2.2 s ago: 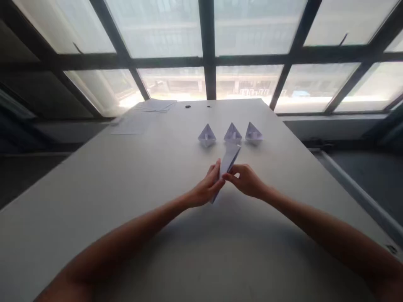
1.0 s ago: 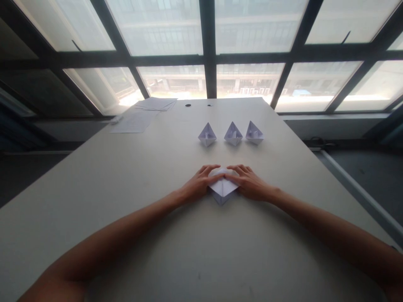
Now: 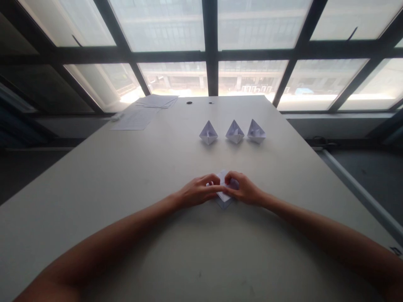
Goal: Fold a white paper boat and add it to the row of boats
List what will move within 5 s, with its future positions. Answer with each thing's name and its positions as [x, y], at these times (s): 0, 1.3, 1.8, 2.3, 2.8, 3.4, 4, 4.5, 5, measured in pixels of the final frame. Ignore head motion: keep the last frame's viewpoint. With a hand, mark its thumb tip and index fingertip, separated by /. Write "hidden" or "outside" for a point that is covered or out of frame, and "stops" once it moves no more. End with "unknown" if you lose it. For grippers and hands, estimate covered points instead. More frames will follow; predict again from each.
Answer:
white folded paper boat: [224, 190] [218, 194] [221, 194] [222, 198] [223, 195] [225, 185] [225, 190] [224, 191] [223, 182]
left hand: [218, 196]/[223, 192] [223, 179]/[219, 183] [224, 179]/[221, 181] [228, 179]/[224, 185] [225, 172]/[220, 182] [218, 180]/[220, 170] [216, 192]/[219, 189] [215, 199]/[216, 182] [216, 184]/[217, 174]
right hand: [223, 189]/[226, 186] [226, 180]/[224, 183] [224, 178]/[227, 183] [230, 181]/[234, 185] [225, 177]/[227, 174] [234, 176]/[232, 175] [231, 204]/[224, 192] [235, 197]/[233, 181] [231, 189]/[231, 170]

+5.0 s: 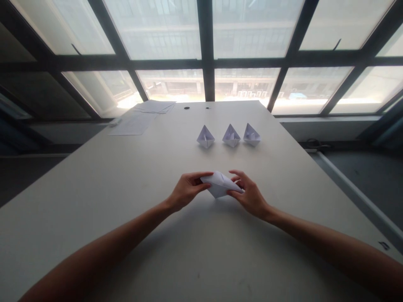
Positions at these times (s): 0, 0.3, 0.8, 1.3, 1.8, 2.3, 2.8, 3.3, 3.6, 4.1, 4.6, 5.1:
white folded paper boat: [220, 184] [223, 174] [217, 170] [219, 171] [223, 175] [220, 178] [210, 180] [217, 171] [216, 171] [219, 176] [218, 176] [220, 173]
left hand: [213, 186]/[214, 176] [210, 172]/[211, 173] [218, 170]/[212, 155] [219, 175]/[216, 161] [221, 181]/[218, 159] [221, 178]/[217, 159] [216, 173]/[208, 153] [212, 179]/[222, 173] [218, 177]/[221, 172] [225, 188]/[231, 179] [227, 194]/[230, 180] [216, 181]/[226, 176]
right hand: [228, 191]/[228, 173] [230, 183]/[227, 174] [226, 181]/[224, 172] [229, 179]/[225, 176] [232, 172]/[229, 174] [224, 183]/[221, 174] [223, 195]/[215, 192] [230, 183]/[222, 179] [220, 187]/[217, 177] [224, 186]/[221, 192] [225, 189]/[224, 193] [223, 190]/[220, 189]

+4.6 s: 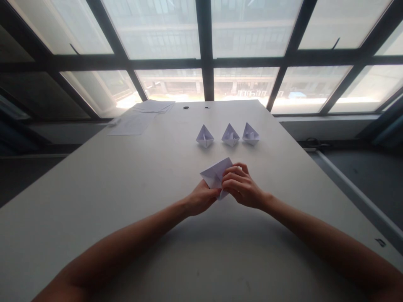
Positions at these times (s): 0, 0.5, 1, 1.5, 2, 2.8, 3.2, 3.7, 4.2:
white folded paper boat: [217, 175] [219, 172] [222, 174] [224, 177] [224, 178] [224, 177] [221, 159] [254, 142] [269, 135]
left hand: [226, 193]/[229, 179] [215, 181]/[225, 175] [227, 179]/[228, 177] [227, 183]/[222, 172] [221, 180]/[223, 169] [216, 171]/[220, 171] [208, 154]/[209, 154] [217, 154]/[217, 150] [220, 170]/[224, 164]
right hand: [224, 188]/[223, 192] [223, 189]/[219, 188] [227, 175]/[226, 173] [223, 185]/[225, 179] [227, 176]/[227, 173] [233, 181]/[224, 166] [235, 157]/[236, 159] [272, 149]/[274, 150] [273, 145]/[279, 143]

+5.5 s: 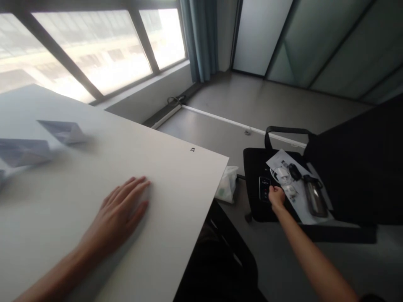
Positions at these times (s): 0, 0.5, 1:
right hand: [272, 188]/[274, 189] [267, 193]/[270, 194] [259, 194]/[272, 195]

